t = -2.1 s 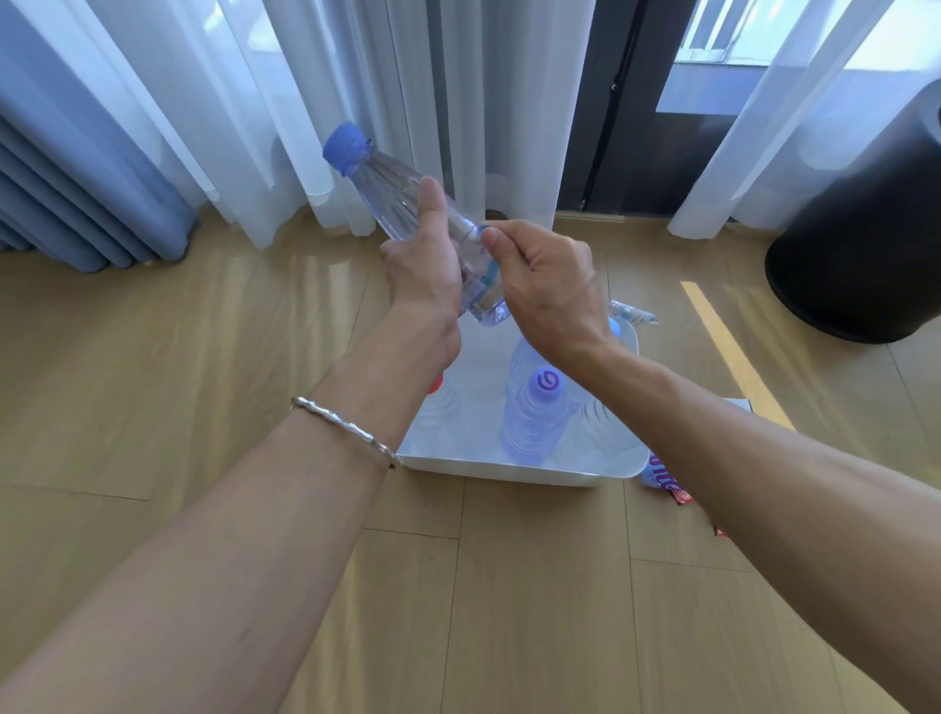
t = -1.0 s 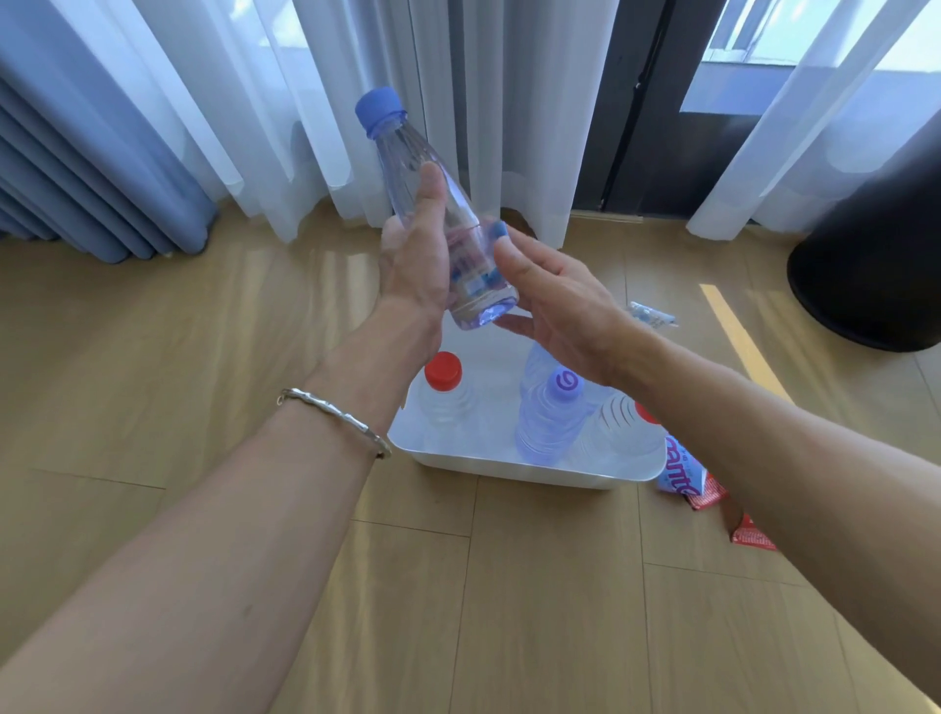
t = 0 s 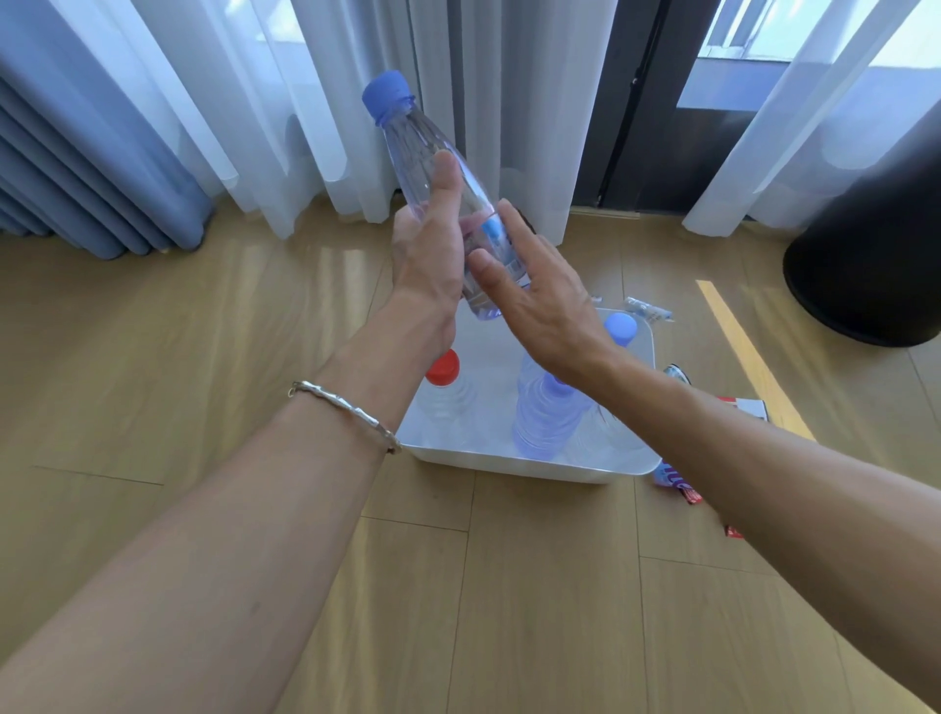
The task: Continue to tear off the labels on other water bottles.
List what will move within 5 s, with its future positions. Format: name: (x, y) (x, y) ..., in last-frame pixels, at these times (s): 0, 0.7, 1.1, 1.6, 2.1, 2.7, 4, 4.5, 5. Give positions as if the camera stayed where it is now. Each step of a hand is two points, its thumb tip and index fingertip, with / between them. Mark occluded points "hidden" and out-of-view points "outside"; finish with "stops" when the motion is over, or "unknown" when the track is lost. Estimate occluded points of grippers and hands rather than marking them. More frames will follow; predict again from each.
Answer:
smooth clear bottle with blue cap: (438, 191) (448, 216) (486, 221) (445, 272) (452, 236) (421, 244) (476, 361) (476, 365) (478, 371)
clear and blue bottle label: (485, 238) (492, 243) (521, 224) (473, 258) (535, 221) (610, 249) (469, 286) (478, 307) (490, 287)
left hand: (441, 156)/(465, 201) (437, 166)/(459, 209) (477, 173)/(499, 218) (478, 218)/(455, 247) (470, 206)/(454, 203) (459, 256)/(429, 219) (458, 338)/(464, 339) (460, 339)/(462, 337) (465, 333)/(465, 327)
right hand: (478, 248)/(494, 196) (522, 206)/(512, 256) (545, 189)/(527, 228) (479, 239)/(472, 254) (576, 181)/(548, 203) (642, 215)/(618, 248) (467, 272)/(474, 299) (469, 315)/(489, 318) (453, 318)/(473, 290)

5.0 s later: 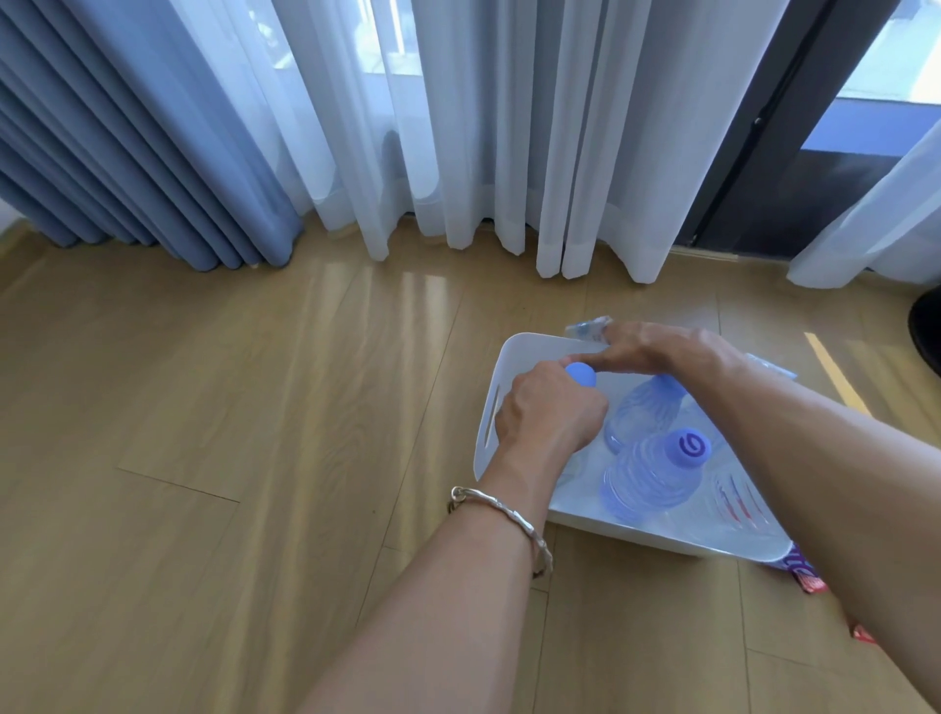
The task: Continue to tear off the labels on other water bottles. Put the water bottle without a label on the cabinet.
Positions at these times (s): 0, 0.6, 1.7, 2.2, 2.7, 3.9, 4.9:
smooth clear bottle with blue cap: (575, 420) (575, 398) (576, 404) (576, 404) (576, 404) (576, 404) hidden
ribbed clear bottle with red cap: (554, 440) (554, 440) (554, 440) (554, 440) (554, 440) (648, 368) hidden
ribbed clear bottle with red cap: (743, 501) (743, 501) (743, 501) (743, 501) hidden (888, 432) hidden
left hand: (576, 383)/(570, 374) (564, 368)/(559, 394) (665, 316)/(629, 289) (664, 344)/(642, 316) (667, 483)/(678, 416) (643, 312)/(655, 302) unknown
right hand: (555, 362)/(569, 330) (630, 340)/(632, 347) (705, 324)/(683, 333) (729, 369)/(706, 374) (719, 416)/(709, 437) outside unknown

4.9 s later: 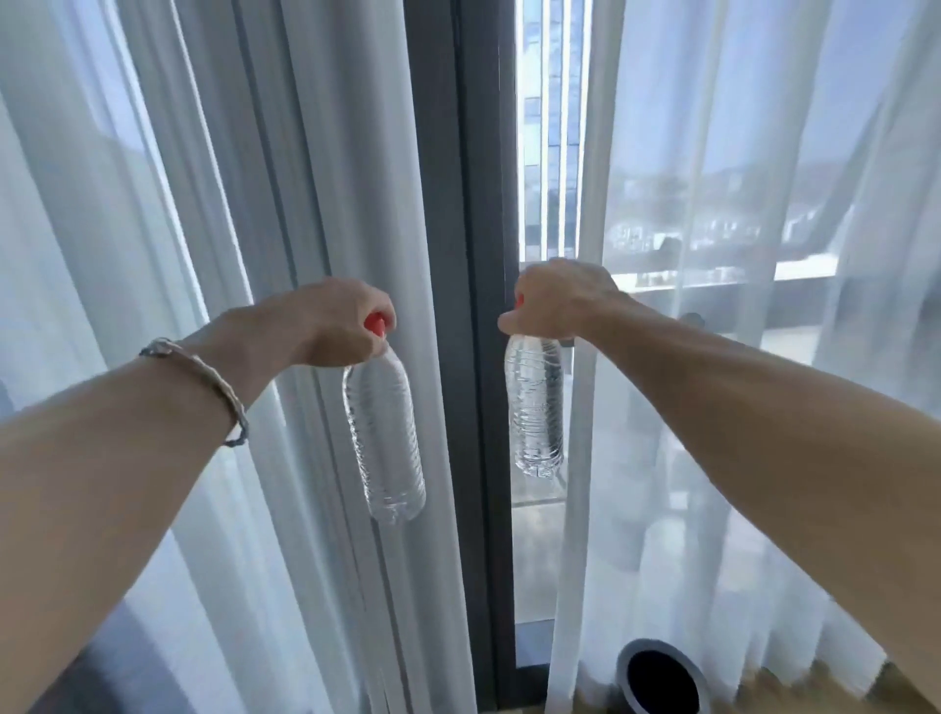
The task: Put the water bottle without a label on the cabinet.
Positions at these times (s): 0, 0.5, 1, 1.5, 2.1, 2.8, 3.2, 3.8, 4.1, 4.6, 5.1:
ribbed clear bottle with red cap: (382, 424) (342, 299) (150, 296) outside hidden hidden hidden hidden hidden hidden hidden
ribbed clear bottle with red cap: (534, 395) (500, 300) (452, 291) (42, 427) hidden hidden hidden hidden hidden hidden hidden
left hand: (387, 338)/(398, 323) (341, 75)/(362, 94) (163, 36)/(153, 52) outside unknown
right hand: (499, 314)/(523, 318) (445, 129)/(503, 140) (374, 119)/(432, 108) outside unknown

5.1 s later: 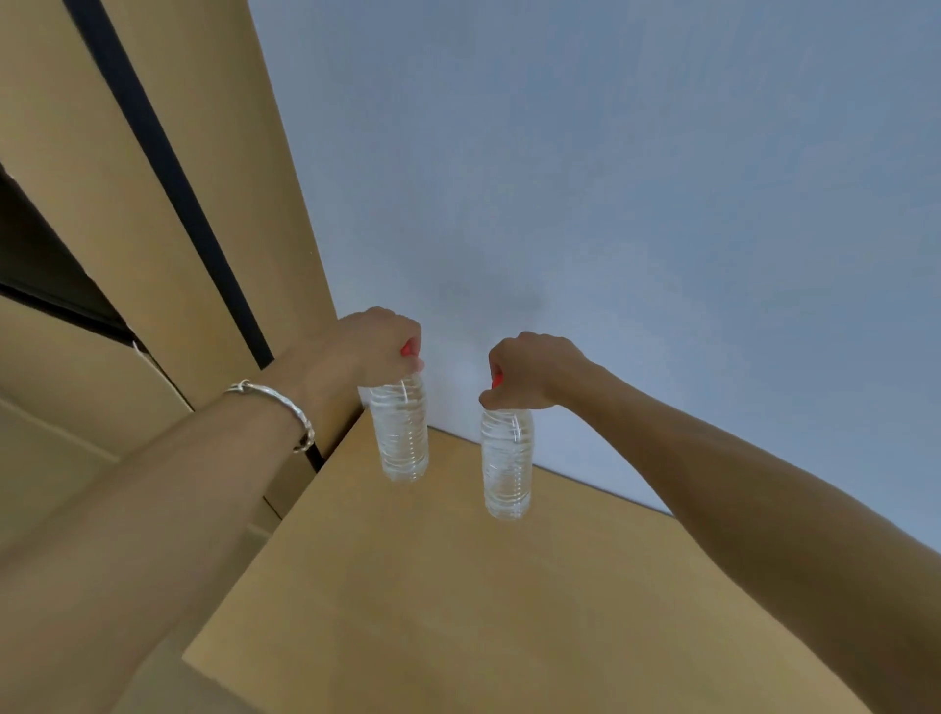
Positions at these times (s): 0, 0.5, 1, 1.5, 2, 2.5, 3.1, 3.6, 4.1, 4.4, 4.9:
ribbed clear bottle with red cap: (398, 417) (340, 375) (346, 379) (350, 387) (358, 389) (353, 445) hidden hidden hidden hidden hidden
ribbed clear bottle with red cap: (506, 452) (391, 398) (389, 391) (383, 393) (394, 391) (394, 391) hidden hidden hidden hidden hidden
left hand: (421, 356)/(412, 357) (383, 353)/(388, 350) (379, 364)/(394, 353) (381, 365)/(399, 361) (382, 369)/(393, 353) outside unknown
right hand: (484, 395)/(502, 385) (413, 377)/(435, 369) (409, 373)/(429, 362) (409, 380)/(428, 371) (401, 400)/(437, 363) (903, 551)/(929, 482) unknown

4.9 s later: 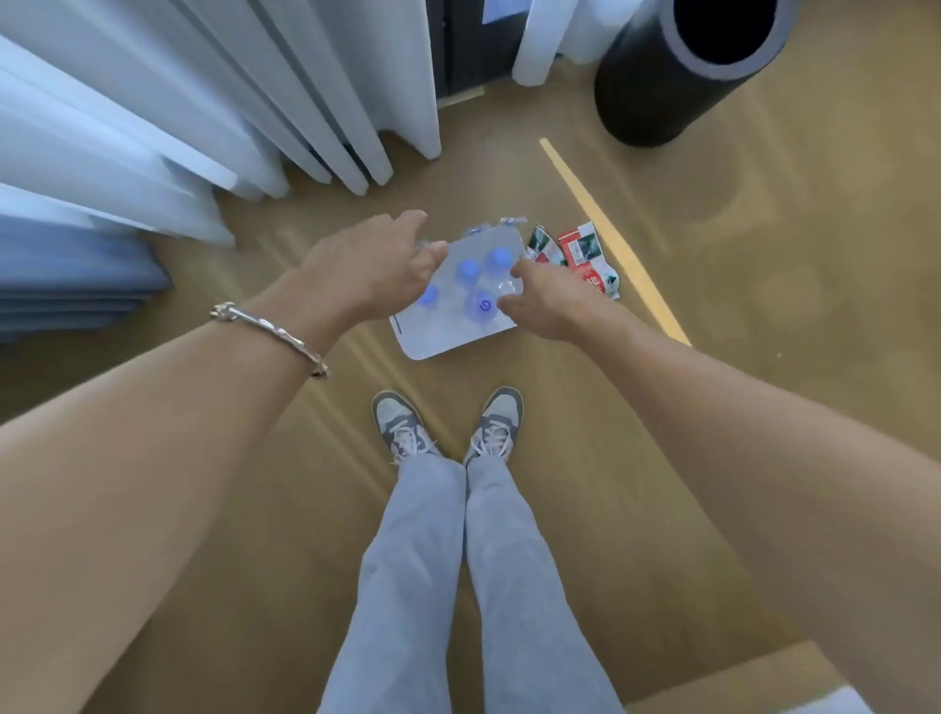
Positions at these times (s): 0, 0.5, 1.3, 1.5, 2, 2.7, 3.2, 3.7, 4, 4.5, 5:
smooth clear bottle with blue cap: (428, 296) (428, 296) (432, 297) (434, 297) (422, 254) hidden hidden hidden hidden hidden hidden
ribbed bottle with purple logo cap: (481, 306) (481, 306) (473, 302) (473, 303) (483, 287) hidden hidden hidden hidden hidden hidden
left hand: (440, 236)/(420, 208) (428, 295)/(416, 276) (432, 302)/(427, 289) (427, 294)/(427, 284) (421, 251)/(422, 237) unknown
right hand: (511, 293)/(519, 275) (481, 303)/(489, 298) (475, 301)/(482, 289) (476, 299)/(482, 286) (481, 271)/(491, 262) unknown

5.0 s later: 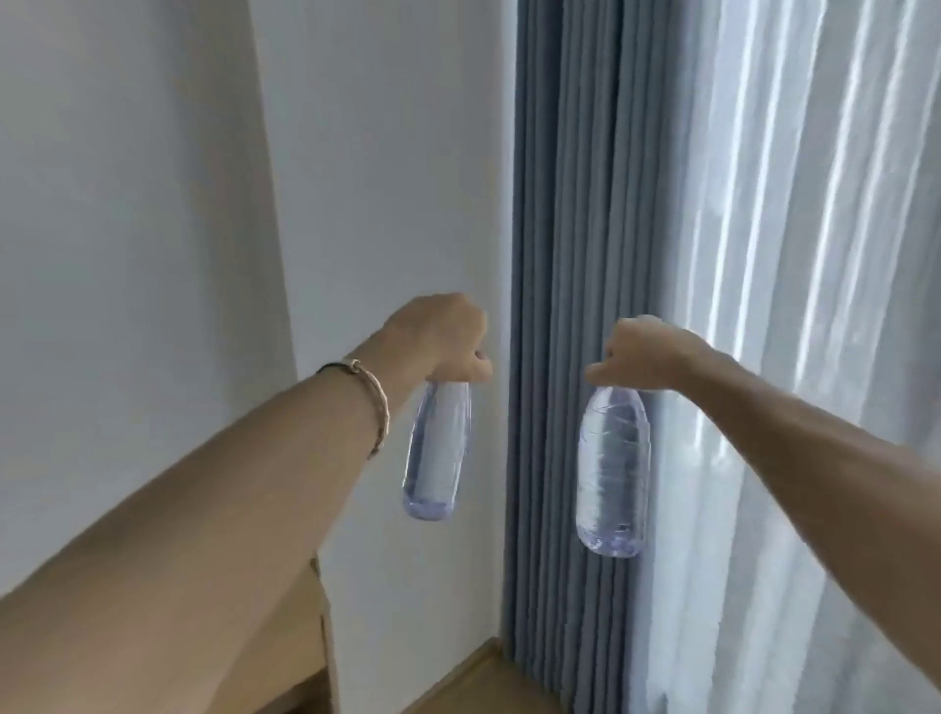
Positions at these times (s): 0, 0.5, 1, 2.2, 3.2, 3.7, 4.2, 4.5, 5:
smooth clear bottle with blue cap: (438, 439) outside outside outside outside outside outside outside outside
ribbed bottle with purple logo cap: (613, 464) (182, 484) (16, 498) outside outside outside outside stops
left hand: (472, 355)/(455, 358) outside outside outside outside outside outside outside outside
right hand: (590, 368)/(633, 377) (168, 400)/(203, 397) outside/(17, 432) outside outside outside outside outside outside

